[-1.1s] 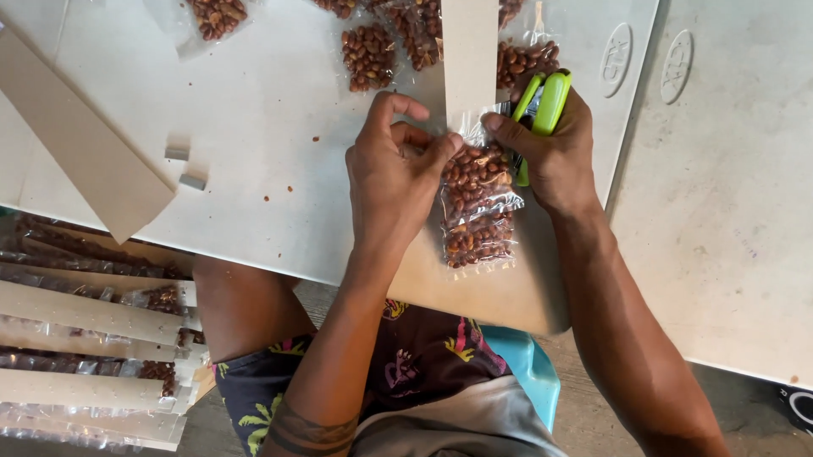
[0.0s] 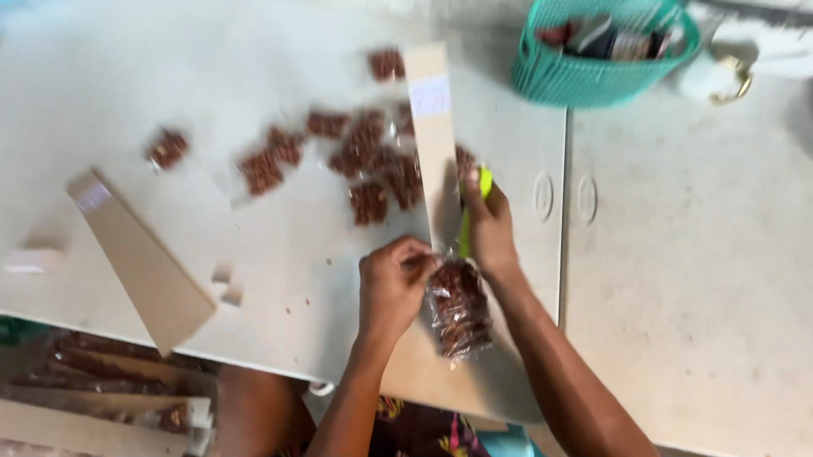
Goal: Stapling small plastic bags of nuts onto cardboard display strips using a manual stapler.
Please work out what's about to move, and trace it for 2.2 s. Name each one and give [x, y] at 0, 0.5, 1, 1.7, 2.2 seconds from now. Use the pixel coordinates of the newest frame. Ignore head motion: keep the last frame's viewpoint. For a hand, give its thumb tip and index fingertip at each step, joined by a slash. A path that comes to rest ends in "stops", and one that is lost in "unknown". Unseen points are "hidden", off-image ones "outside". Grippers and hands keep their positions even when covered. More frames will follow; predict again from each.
cardboard strip with stapled nut bags: [443, 218] [450, 219] [448, 207] [451, 199] [449, 199]
small plastic bag of nuts: [405, 182] [400, 187] [412, 240] [449, 243] [451, 242]
left hand: [437, 262]/[435, 255] [397, 190]/[392, 169] [428, 229]/[410, 232] [436, 215]/[423, 208] [441, 222]/[435, 214]
right hand: [465, 162]/[458, 166] [452, 230]/[460, 211] [436, 209]/[451, 199] [440, 207]/[460, 204] [459, 200]/[459, 198]

